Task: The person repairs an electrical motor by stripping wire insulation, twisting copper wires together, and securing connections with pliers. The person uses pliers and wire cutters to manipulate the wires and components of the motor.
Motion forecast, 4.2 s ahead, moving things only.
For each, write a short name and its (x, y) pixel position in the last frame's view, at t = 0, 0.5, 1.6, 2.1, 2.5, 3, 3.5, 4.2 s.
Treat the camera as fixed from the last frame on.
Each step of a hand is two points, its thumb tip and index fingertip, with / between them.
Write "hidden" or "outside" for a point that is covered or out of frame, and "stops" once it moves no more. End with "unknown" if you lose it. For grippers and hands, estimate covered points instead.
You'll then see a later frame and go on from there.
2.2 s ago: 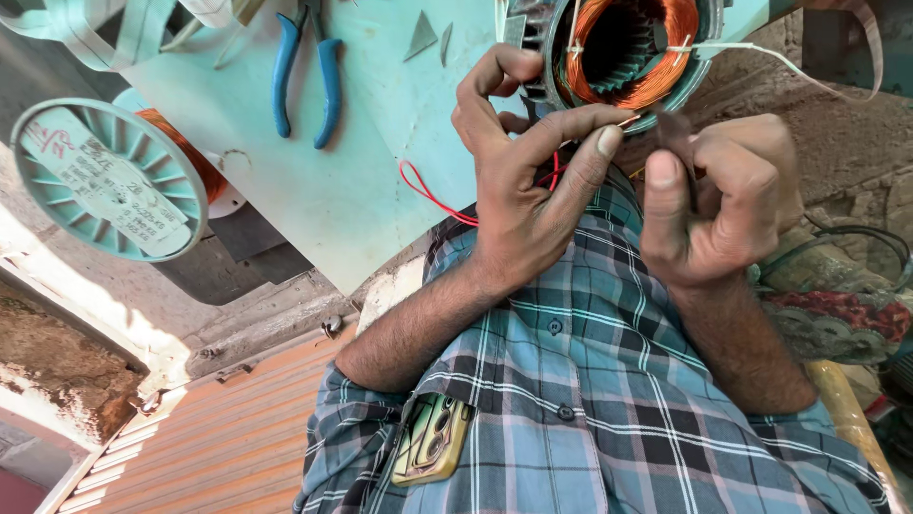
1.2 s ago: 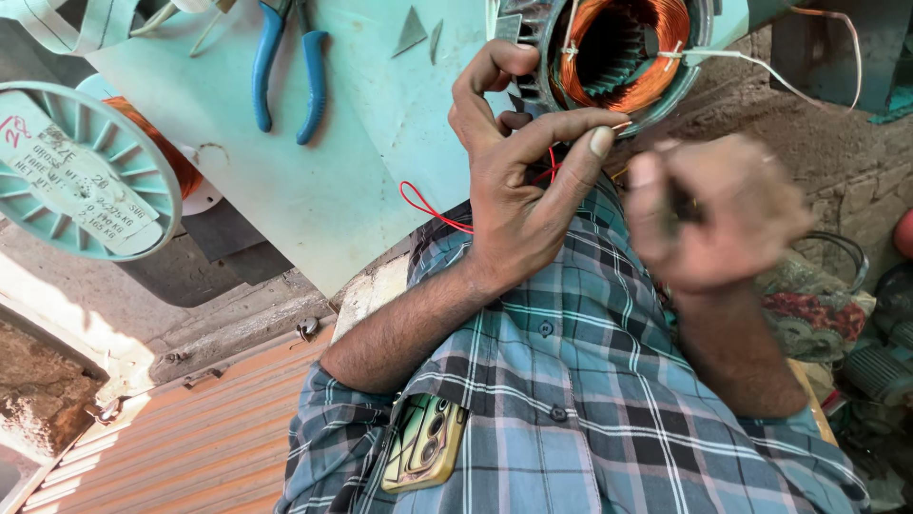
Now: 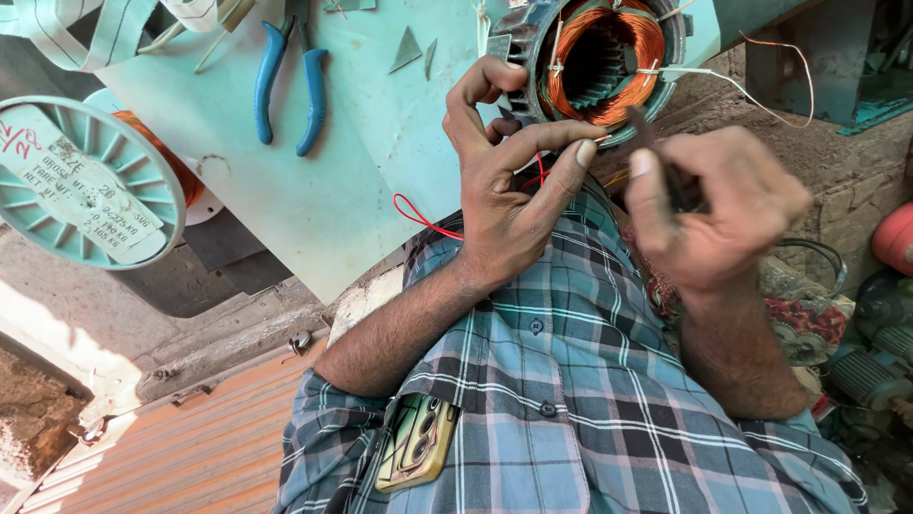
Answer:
flat metal scraper blade: (653, 151) (647, 156) (612, 192) (649, 178) (693, 179) (644, 216) (666, 167) (634, 191)
red lead wire: (442, 230) (439, 226) (431, 224) (427, 227) (429, 227) (420, 241) (415, 242) (414, 223)
motor stator with copper windings: (599, 61) (616, 69) (614, 78) (610, 77) (604, 91) stops
left hand: (588, 153)/(592, 147) (584, 169)/(590, 152) (583, 184)/(581, 173) (583, 182)/(577, 161) (580, 194)/(583, 164) (571, 194)/(574, 170) (576, 192)/(566, 204) (565, 211)/(585, 184)
right hand: (647, 167)/(657, 165) (640, 174)/(659, 158) (628, 162)/(626, 160) (679, 160)/(674, 156) (690, 191)/(712, 180) (628, 197)/(646, 188) (646, 185)/(661, 182) (637, 194)/(653, 190)

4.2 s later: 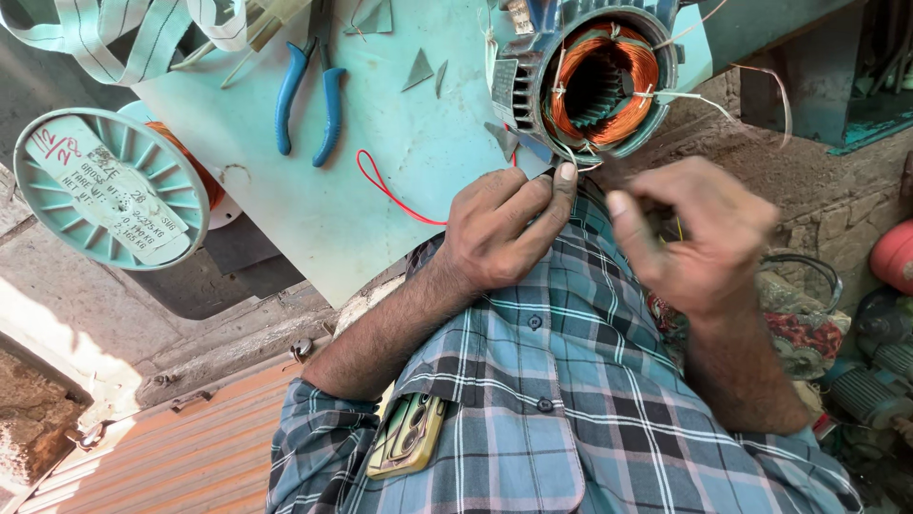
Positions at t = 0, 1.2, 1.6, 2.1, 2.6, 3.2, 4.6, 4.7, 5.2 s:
flat metal scraper blade: (622, 183) (637, 176) (614, 191) (627, 180) (632, 173) (627, 156) (620, 141) (619, 140) (591, 142)
red lead wire: (411, 211) (410, 204) (413, 211) (410, 210) (409, 212) (516, 250) stops
left hand: (556, 202)/(574, 172) (562, 194)/(574, 179) (560, 196)/(572, 179) (558, 197)/(567, 183) (565, 193)/(567, 192) (533, 137)/(552, 131) (526, 126)/(547, 122) (527, 126)/(546, 120) (533, 133)/(550, 130)
right hand: (625, 185)/(639, 182) (634, 191)/(651, 180) (626, 199)/(642, 189) (634, 197)/(646, 185) (629, 201)/(642, 186) (624, 170)/(643, 161) (575, 142)/(585, 133) (581, 137)/(590, 134) (588, 153)/(599, 130)

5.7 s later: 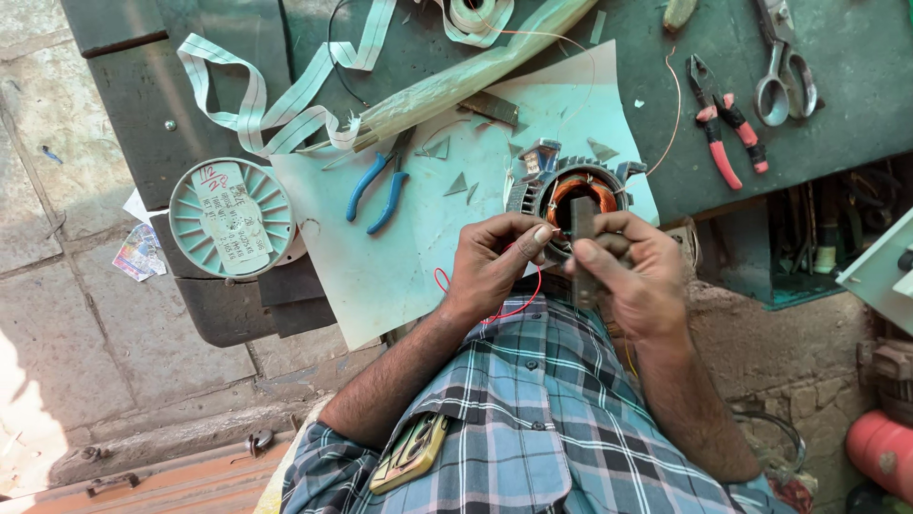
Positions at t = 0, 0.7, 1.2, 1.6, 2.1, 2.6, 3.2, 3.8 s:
flat metal scraper blade: (583, 246) (624, 122) stops
red and black handled pliers: (720, 117) (716, 106) (722, 111) (818, 216) (670, 234) (650, 230) (656, 266) (650, 225)
red lead wire: (511, 311) (434, 274) (421, 277) (432, 259) (429, 268) (429, 266) (439, 274) (439, 275)
right hand: (582, 247)/(580, 230) (722, 135)/(759, 115) (714, 156)/(762, 112) (835, 215)/(815, 183) (705, 243)/(682, 191) (678, 232)/(680, 199) (668, 305)/(631, 291) (713, 268)/(661, 180)

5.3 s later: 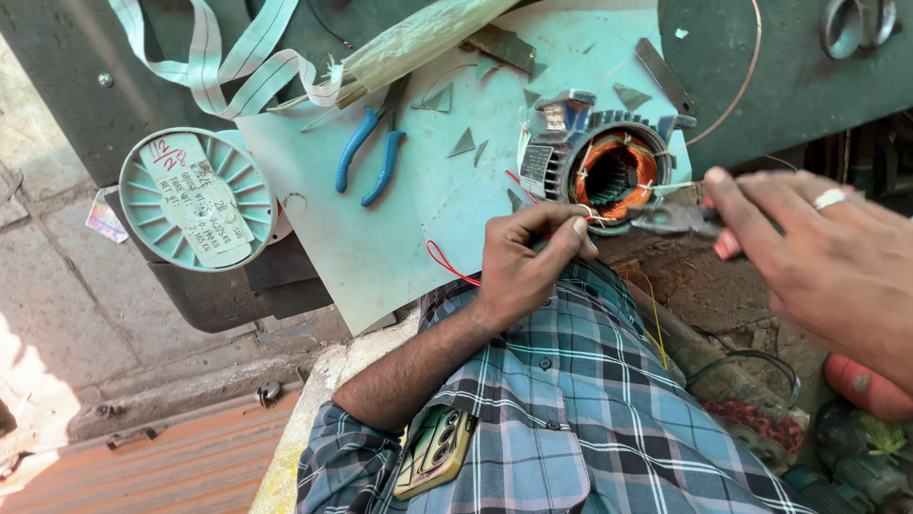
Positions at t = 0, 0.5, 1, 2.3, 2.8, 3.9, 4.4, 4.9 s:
red and black handled pliers: (706, 223) (682, 223) (707, 262) (718, 245) (675, 220) (691, 222) (742, 281) (688, 226)
right hand: (778, 256)/(719, 180) (712, 237)/(697, 171) (692, 265)/(687, 274) (717, 288)/(663, 242) (720, 253)/(690, 184) (747, 241)/(696, 176) (748, 320)/(711, 303) (720, 242)/(698, 185)

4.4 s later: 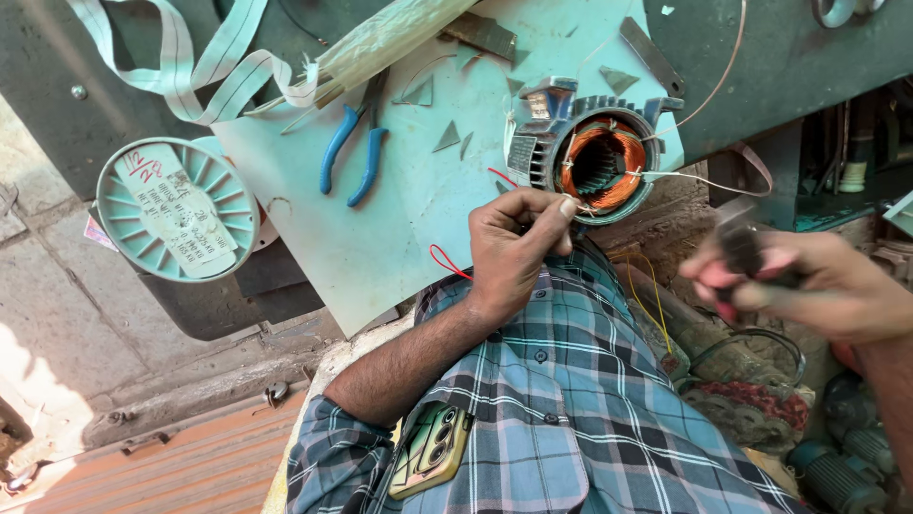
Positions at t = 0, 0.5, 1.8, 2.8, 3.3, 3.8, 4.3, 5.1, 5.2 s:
red and black handled pliers: (742, 260) (683, 206) (665, 210) (602, 270) (569, 255) (567, 257) (671, 246) (638, 245) (639, 245)
red lead wire: (452, 267) (454, 263) (458, 269) (411, 299) (409, 302) (408, 303) (409, 302) (425, 292) (426, 291)
left hand: (565, 207)/(571, 208) (575, 213)/(574, 210) (571, 204)/(573, 204) (541, 239)/(539, 224) (537, 240)/(529, 227) (538, 243)/(534, 228) (538, 239)/(537, 230) (554, 244)/(560, 229) (555, 246)/(563, 231)
right hand: (748, 300)/(710, 284) (717, 221)/(693, 163) (695, 238)/(687, 184) (590, 297)/(577, 265) (550, 281)/(563, 252) (550, 279)/(561, 254) (646, 249)/(644, 235) (666, 263)/(652, 212) (679, 267)/(655, 211)

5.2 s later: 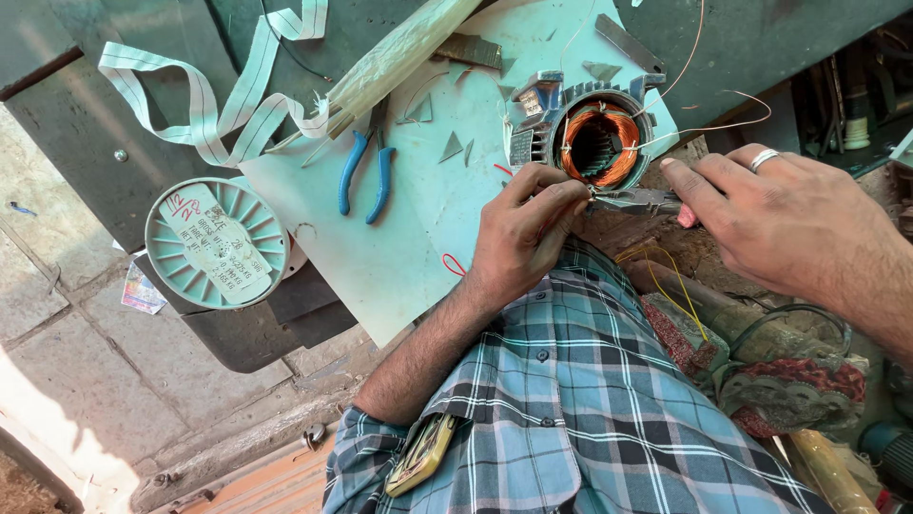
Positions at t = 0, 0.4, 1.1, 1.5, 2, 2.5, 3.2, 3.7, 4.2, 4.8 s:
red and black handled pliers: (668, 204) (673, 211) (674, 212) (699, 225) (679, 195) (692, 221) (662, 185) (690, 234) (656, 185) (673, 214)
right hand: (712, 220)/(679, 166) (707, 228)/(689, 185) (688, 239)/(712, 186) (683, 245)/(684, 265) (699, 211)/(698, 142) (677, 252)/(671, 244) (687, 192)/(677, 126) (672, 248)/(652, 260) (685, 188)/(669, 130) (673, 240)/(668, 222)

